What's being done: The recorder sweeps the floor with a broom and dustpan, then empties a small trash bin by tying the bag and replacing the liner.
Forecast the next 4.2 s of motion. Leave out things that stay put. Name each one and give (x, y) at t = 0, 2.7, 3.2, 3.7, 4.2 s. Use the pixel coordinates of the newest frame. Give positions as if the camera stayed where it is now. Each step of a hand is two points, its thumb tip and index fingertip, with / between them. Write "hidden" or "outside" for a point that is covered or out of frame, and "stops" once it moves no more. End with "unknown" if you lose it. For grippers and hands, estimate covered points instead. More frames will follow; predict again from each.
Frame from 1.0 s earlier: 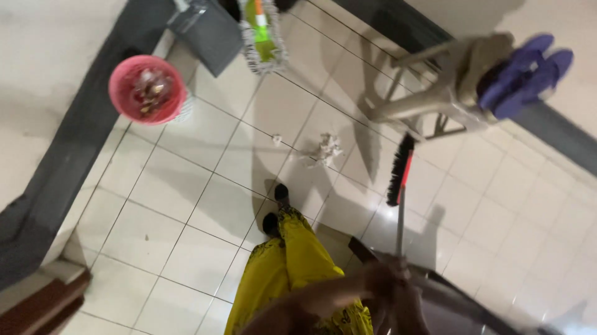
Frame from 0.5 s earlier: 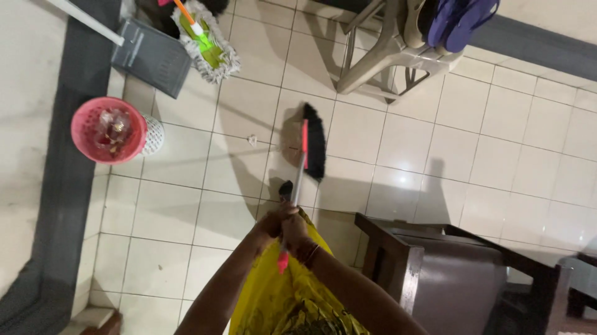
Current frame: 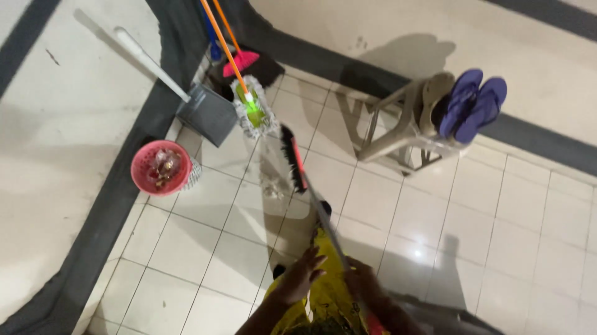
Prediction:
broom with red head, black bristles and grey handle: (302, 172) (235, 65) (253, 69) (261, 119) (276, 146)
grey long-handled dustpan: (205, 114) (192, 85) (224, 97) (269, 192) (300, 251)
left hand: (324, 273)/(325, 258) (180, 68)/(168, 56) (226, 93)/(212, 97) (301, 223)/(302, 240) (311, 265)/(312, 279)
right hand: (345, 269)/(343, 269) (377, 34)/(370, 44) outside (356, 26)/(348, 31) (324, 104)/(325, 106)

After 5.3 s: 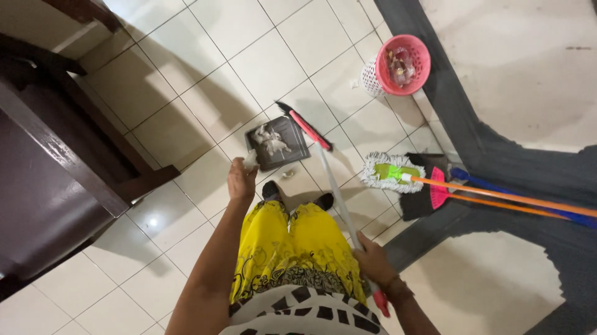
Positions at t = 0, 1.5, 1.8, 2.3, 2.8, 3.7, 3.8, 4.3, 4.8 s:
broom with red head, black bristles and grey handle: (316, 142) outside outside (323, 2) (283, 7) (248, 198) (243, 211) (267, 206) (334, 140)
grey long-handled dustpan: (276, 144) (315, 85) (299, 101) (295, 111) (295, 116) (299, 255) (306, 258) (319, 259) (307, 239)
pile of crumpled white paper scraps: (271, 141) (312, 93) (297, 109) (293, 120) (293, 124) (302, 263) (309, 264) (320, 266) (307, 248)
left hand: (258, 165)/(244, 160) (317, 139)/(306, 145) (305, 163)/(294, 171) (295, 162)/(286, 173) (291, 179)/(284, 190) (326, 315)/(320, 326) (332, 318)/(327, 326) (348, 324)/(341, 332) (318, 292)/(310, 301)
right hand: (354, 252)/(357, 231) (395, 22)/(388, 8) (381, 68)/(379, 61) (426, 77)/(417, 59) (340, 61)/(337, 55) (315, 206)/(309, 199) (312, 217)/(305, 211) (347, 170)/(336, 168) (446, 127)/(435, 122)

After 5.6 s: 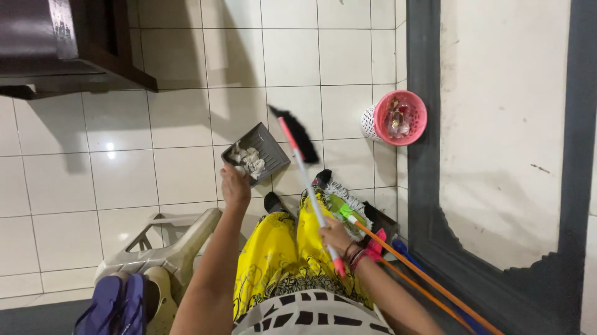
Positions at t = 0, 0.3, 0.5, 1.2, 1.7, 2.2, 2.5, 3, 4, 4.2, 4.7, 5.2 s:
broom with red head, black bristles and grey handle: (296, 151) (276, 149) (300, 123) (267, 162) (277, 146) (250, 146) (248, 159) (295, 156) (403, 205) (397, 211) (391, 195) (389, 188)
grey long-handled dustpan: (255, 155) (249, 157) (250, 159) (228, 168) (217, 183) (215, 189) (218, 193) (229, 179) (421, 133) (474, 115) (522, 70) (500, 73)
pile of crumpled white paper scraps: (249, 162) (249, 161) (248, 163) (231, 173) (225, 186) (227, 189) (232, 193) (237, 174) (337, 121) (370, 103) (422, 75) (404, 113)
left hand: (247, 171)/(233, 169) (242, 170)/(228, 167) (230, 177)/(215, 175) (201, 192)/(185, 193) (192, 216)/(178, 223) (195, 227)/(182, 234) (197, 232)/(185, 240) (197, 227)/(183, 234) (366, 96)/(369, 112) (420, 91)/(423, 102) (441, 116)/(444, 116) (386, 106)/(400, 85)
right hand: (320, 232)/(321, 218) (327, 246)/(325, 229) (347, 220)/(347, 200) (340, 258)/(338, 235) (326, 225)/(321, 208) (328, 232)/(321, 208) (316, 227)/(310, 210) (376, 273)/(371, 247) (415, 331)/(409, 314) (386, 328)/(388, 316) (338, 303)/(343, 294) (307, 287)/(317, 281)

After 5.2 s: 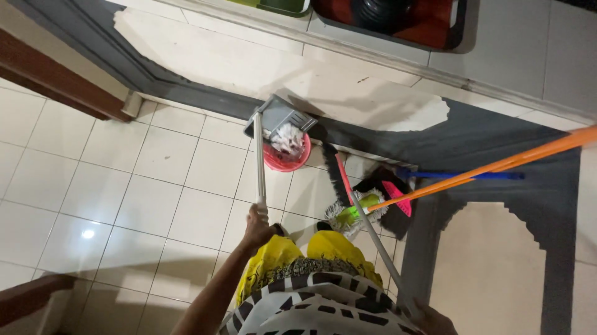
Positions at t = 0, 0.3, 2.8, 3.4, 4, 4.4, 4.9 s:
broom with red head, black bristles and grey handle: (349, 190) (353, 190) (372, 242) (373, 246) (371, 216) (376, 203) (377, 196)
grey long-handled dustpan: (279, 121) (281, 121) (358, 168) (354, 173) (354, 172) (344, 176) (337, 172)
left hand: (276, 227)/(261, 203) (265, 228)/(257, 217) (359, 170)/(362, 165) (387, 158)/(385, 153) (384, 151)/(384, 149) (384, 151)/(380, 149) (412, 150)/(414, 134)
right hand: (415, 313)/(412, 298) (411, 320)/(413, 304) outside outside (417, 310)/(409, 299) (429, 287)/(429, 268) (436, 236)/(427, 232)

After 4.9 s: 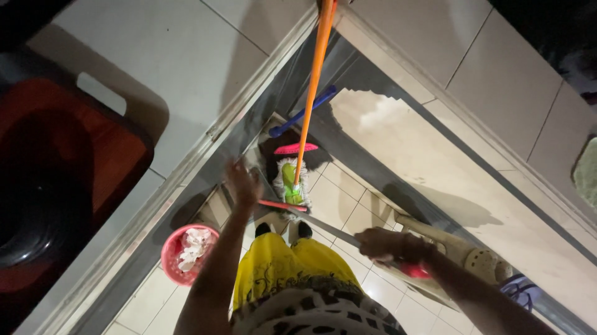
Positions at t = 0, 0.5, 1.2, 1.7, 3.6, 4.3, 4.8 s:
broom with red head, black bristles and grey handle: (291, 209) (261, 183) (267, 156) (264, 164) stops
white perforated trash bin: (191, 255) (191, 255) (191, 255) (191, 255) (191, 255) (193, 256) (197, 299)
red plastic bin liner: (191, 255) (191, 255) (191, 255) (191, 255) (191, 255) (192, 255) (197, 300)
pile of crumpled white paper scraps: (194, 249) (194, 249) (194, 249) (194, 249) (194, 249) (194, 249) (195, 292)
left hand: (261, 175)/(245, 163) (297, 167)/(299, 159) (298, 92)/(293, 90) (292, 196)/(289, 190) (245, 325)/(243, 322) (217, 266)/(215, 268) (233, 295)/(236, 293)
right hand: (361, 249)/(353, 245) (324, 139)/(303, 145) (370, 212)/(355, 213) (394, 218)/(379, 217) unknown

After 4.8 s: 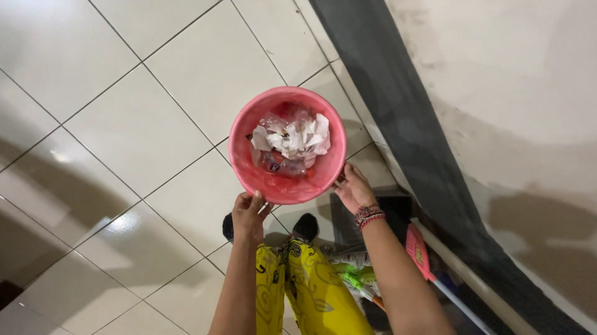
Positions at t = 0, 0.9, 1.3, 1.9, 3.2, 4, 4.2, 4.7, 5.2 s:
white perforated trash bin: (287, 145) (272, 130) (285, 136) (277, 136) (284, 164) (277, 157) (270, 165) stops
red plastic bin liner: (287, 145) (272, 131) (285, 136) (276, 136) (282, 164) (259, 163) (259, 165) (277, 173) (255, 180)
pile of crumpled white paper scraps: (293, 136) (275, 120) (290, 126) (281, 127) (280, 155) (274, 174) (273, 179) (269, 193) (246, 176)
left hand: (256, 192)/(256, 194) (272, 188)/(273, 186) (271, 190)/(270, 192) (271, 193)/(269, 194) (254, 199)/(247, 194) (242, 189)/(215, 171) (250, 191)/(242, 170) (231, 187)/(231, 183) (220, 181)/(209, 161)
right hand: (347, 166)/(341, 165) (307, 184)/(304, 180) (308, 196)/(304, 195) (302, 189)/(301, 192) (334, 168)/(337, 165) (276, 197)/(269, 195) (287, 209)/(282, 207) (349, 180)/(347, 175) (348, 203)/(346, 191)

